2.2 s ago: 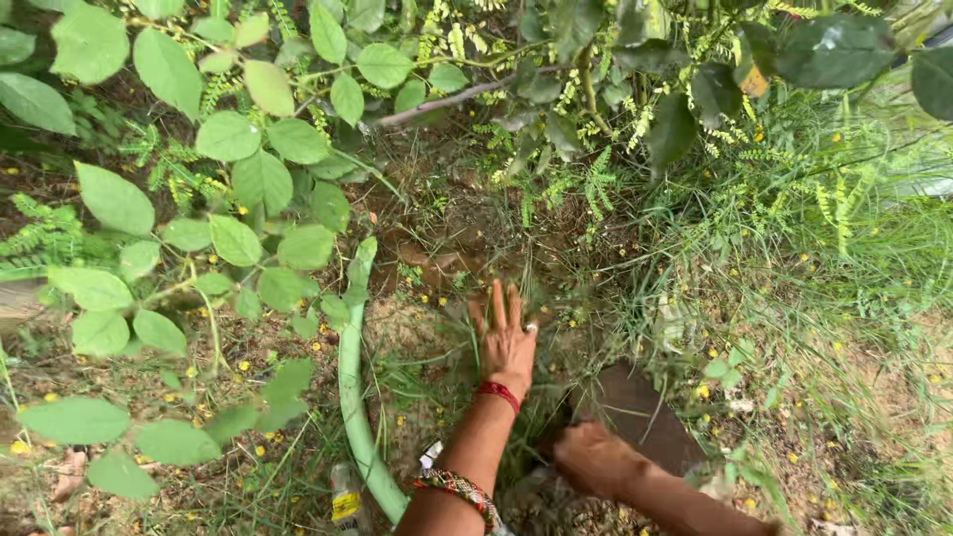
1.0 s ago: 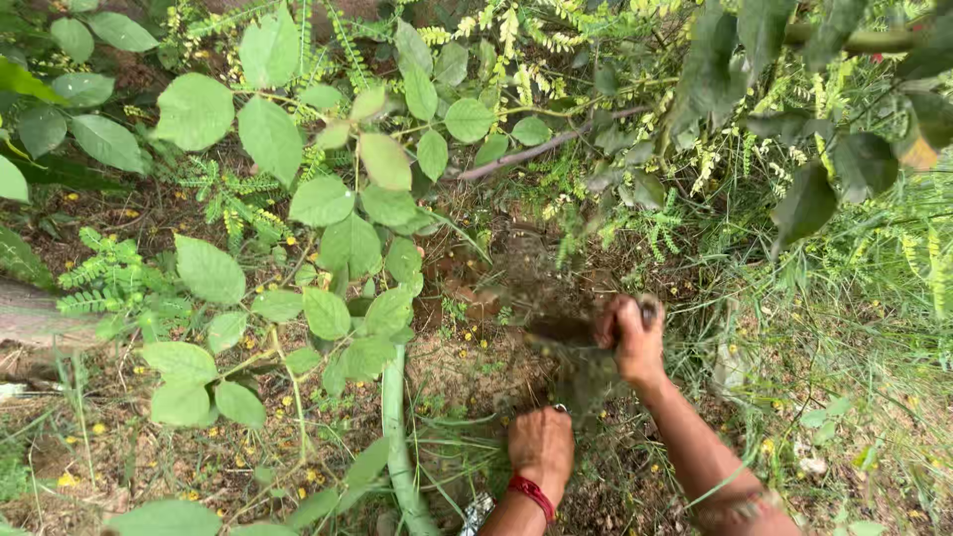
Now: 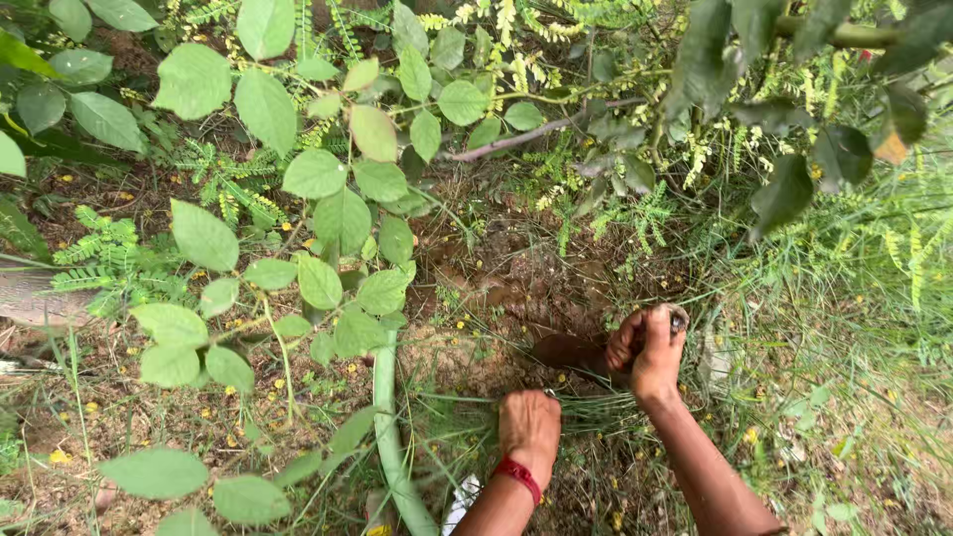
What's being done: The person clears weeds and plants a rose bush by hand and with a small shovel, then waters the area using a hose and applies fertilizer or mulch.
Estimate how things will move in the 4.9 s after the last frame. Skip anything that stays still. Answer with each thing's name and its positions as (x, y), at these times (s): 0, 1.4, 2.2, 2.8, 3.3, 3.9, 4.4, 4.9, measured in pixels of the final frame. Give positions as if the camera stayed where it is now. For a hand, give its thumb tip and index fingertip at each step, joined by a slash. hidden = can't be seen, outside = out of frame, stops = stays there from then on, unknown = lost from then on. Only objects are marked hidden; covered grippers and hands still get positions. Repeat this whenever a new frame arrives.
small hand shovel with dark wooden handle: (596, 351) (710, 300) (871, 241) (783, 260) (739, 306) (659, 302) (783, 297) (598, 329)
bunch of long grass: (543, 402) (539, 386) (633, 400) (622, 365) (574, 362) (560, 362) (506, 396) (504, 389)
left hand: (544, 419)/(537, 415) (550, 388)/(551, 382) (741, 443)/(805, 372) (638, 378)/(636, 381) (621, 371)/(611, 351) (594, 366)/(591, 377) (561, 379)/(559, 371) (562, 391)/(563, 392)
right hand: (660, 307)/(634, 332) (886, 294)/(779, 295) outside/(917, 256) (928, 254)/(853, 263) (830, 248)/(789, 287) (724, 238)/(703, 265) (944, 225)/(852, 265) (655, 247)/(631, 291)

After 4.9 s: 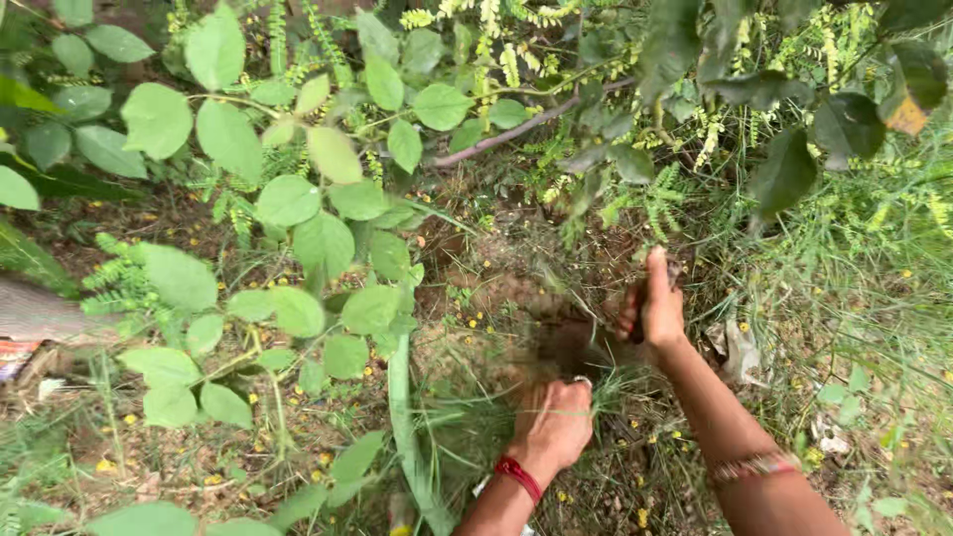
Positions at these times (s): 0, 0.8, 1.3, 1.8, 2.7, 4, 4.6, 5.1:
small hand shovel with dark wooden handle: (599, 337) (531, 273) (604, 348) (496, 233) (656, 351) (658, 331) stops
bunch of long grass: (506, 402) (482, 344) (507, 366) (444, 348) (546, 354) (783, 299) outside outside
left hand: (567, 400)/(569, 401) (505, 344)/(506, 359) (520, 357)/(519, 365) (427, 349)/(434, 364) (520, 377)/(520, 393) (659, 307)/(653, 302) (928, 400)/(888, 388) (913, 463)/(844, 413)
right hand: (652, 248)/(631, 295) (582, 188)/(557, 236) (591, 320)/(603, 315) (571, 189)/(526, 216) (672, 304)/(667, 336) (829, 328)/(811, 271) outside outside

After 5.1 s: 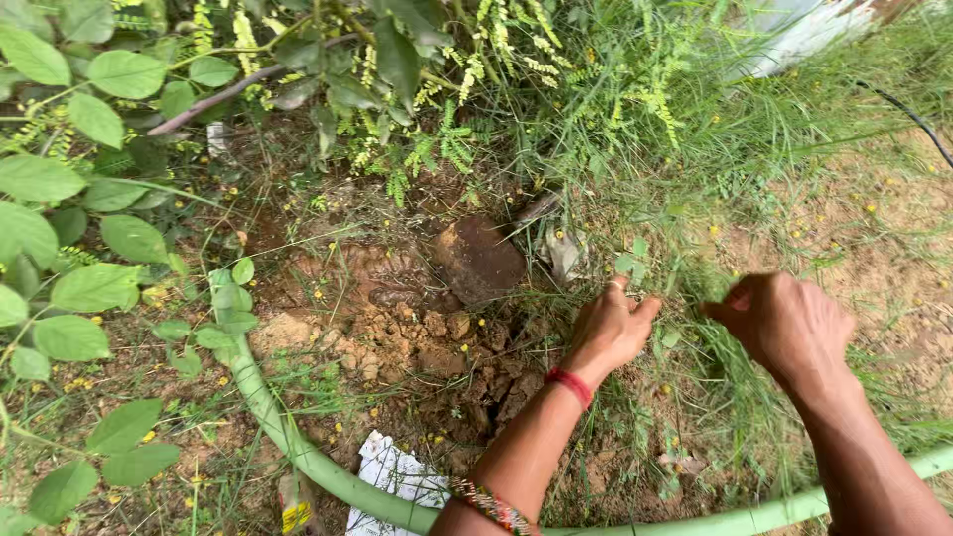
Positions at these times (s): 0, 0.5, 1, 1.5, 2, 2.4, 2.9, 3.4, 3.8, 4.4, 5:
small hand shovel with dark wooden handle: (490, 255) (481, 254) (473, 256) (312, 292) (314, 306) (324, 372) (434, 345) (325, 299) (334, 258) (357, 211) (391, 252)
bunch of long grass: (730, 350) (687, 294) stops
left hand: (652, 299)/(615, 279) (394, 305)/(384, 300) (314, 343)/(317, 336) (330, 319)/(279, 288) (327, 345)/(319, 358) (378, 404)/(369, 412) (402, 367)/(406, 369) (289, 337)/(288, 337) (316, 291)/(314, 283) (341, 235)/(330, 257) (405, 288)/(400, 319)
right hand: (708, 322)/(738, 306) (505, 229)/(509, 226) (486, 201)/(491, 204) (287, 241)/(293, 237) (308, 290)/(304, 290) (335, 390)/(331, 352) (417, 362)/(457, 239) (335, 282)/(374, 171) (311, 221)/(339, 227) (362, 170)/(377, 159) (398, 221)/(404, 235)

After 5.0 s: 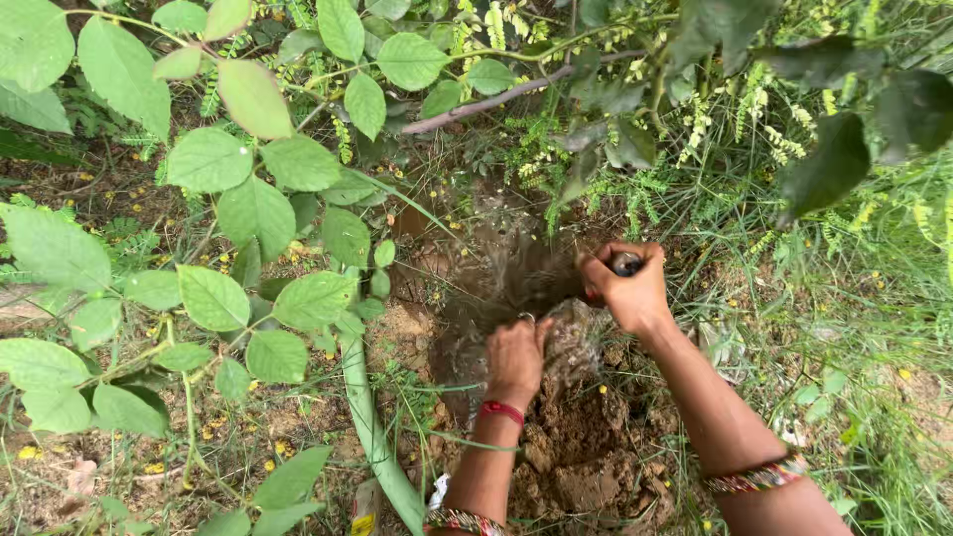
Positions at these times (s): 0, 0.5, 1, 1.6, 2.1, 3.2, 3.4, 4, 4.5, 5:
small hand shovel with dark wooden handle: (563, 286) (672, 364) (651, 226) (676, 244) (686, 326) (787, 441) stops
bunch of leafy weeds: hidden hidden hidden hidden hidden (741, 297) (723, 274) (693, 243) (677, 285) (654, 312)
left hand: (551, 321)/(531, 347) (635, 394)/(610, 409) (614, 252)/(609, 251) (634, 263)/(629, 271) (655, 357)/(640, 368) (661, 336)/(647, 309) (646, 312)/(637, 292) (654, 294)/(639, 280) (679, 324)/(655, 337) (648, 334)/(623, 325)
right hand: (591, 261)/(594, 278) (716, 370)/(721, 398) (713, 208)/(740, 203) (735, 190)/(740, 200) (730, 301)/(733, 324) (731, 340)/(737, 337) (714, 293)/(714, 309) (686, 276)/(688, 287) (690, 338)/(670, 331) (649, 441)/(626, 433)

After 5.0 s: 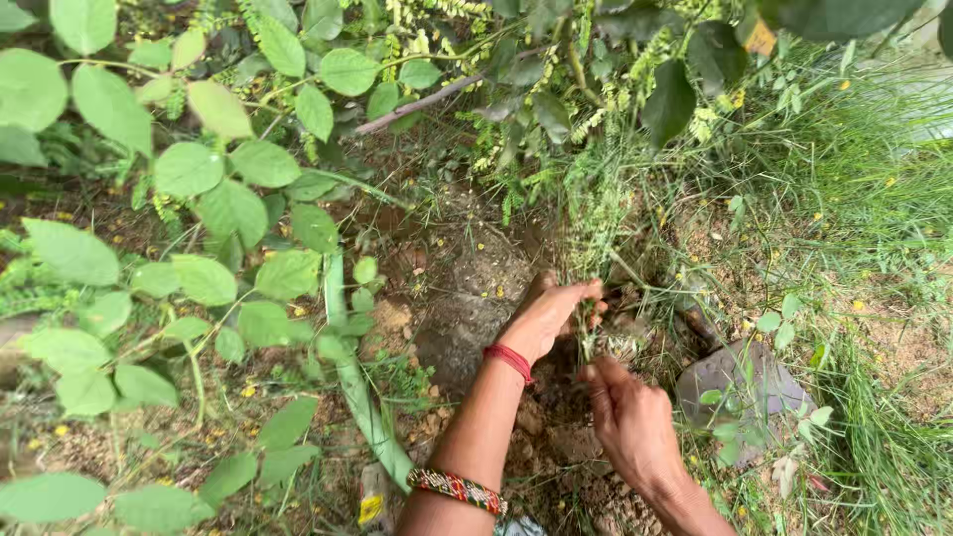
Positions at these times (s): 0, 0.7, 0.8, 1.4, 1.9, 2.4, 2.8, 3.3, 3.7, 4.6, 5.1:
bunch of leafy weeds: (596, 261) (577, 280) (617, 307) (631, 345) (852, 406) (777, 282) stops
left hand: (592, 280)/(571, 278) (504, 348)/(508, 360) (496, 357)/(498, 367) (551, 347)/(531, 302) (704, 355)/(677, 279) (457, 351)/(459, 315) (415, 317)/(409, 274) (424, 262)/(412, 244) (424, 270)/(423, 256) (434, 303)/(429, 307) (435, 358)/(425, 360)
right hand: (600, 368)/(583, 367) (563, 361)/(538, 278) (558, 352)/(539, 292) (648, 355)/(638, 326) (793, 257)/(843, 237) (580, 339)/(585, 325) (448, 291)/(446, 257) (449, 276)/(435, 255) (433, 278)/(429, 252) (442, 327)/(450, 302) (429, 397)/(442, 369)

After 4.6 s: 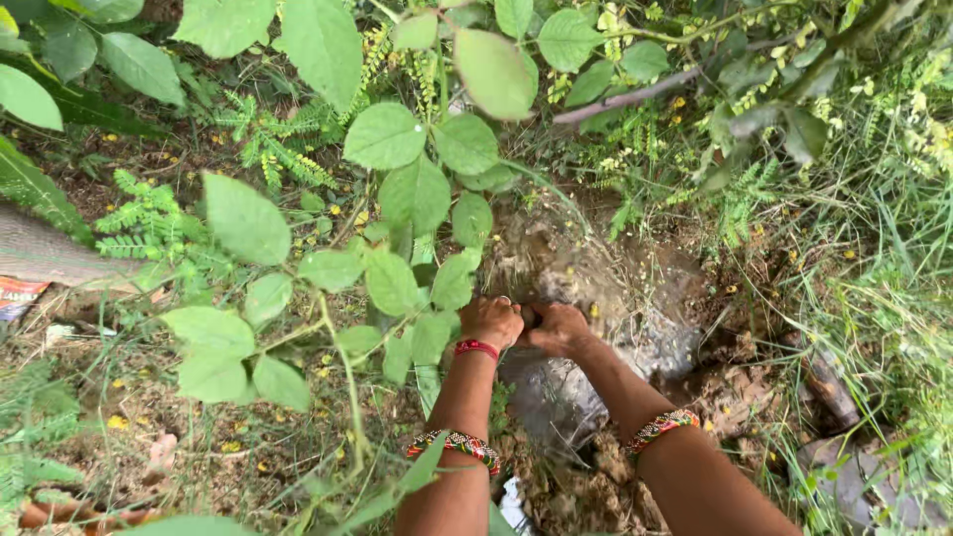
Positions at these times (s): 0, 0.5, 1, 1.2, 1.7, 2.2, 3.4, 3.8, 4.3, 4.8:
left hand: (511, 310)/(503, 313) (507, 370)/(493, 369) (541, 456)/(549, 423) (547, 433)/(541, 428) (628, 314)/(613, 290) (709, 349)/(693, 348) (758, 343)/(745, 325) (776, 329)/(748, 301) (779, 336)/(767, 332) (810, 402)/(818, 363)
right hand: (517, 338)/(526, 313) (501, 414)/(511, 383) (573, 474)/(562, 428) (592, 446)/(571, 421) (655, 297)/(649, 293) (716, 323)/(743, 320) (883, 331)/(890, 336) (763, 277)/(772, 273) (767, 324)/(792, 308) (871, 383)/(847, 368)

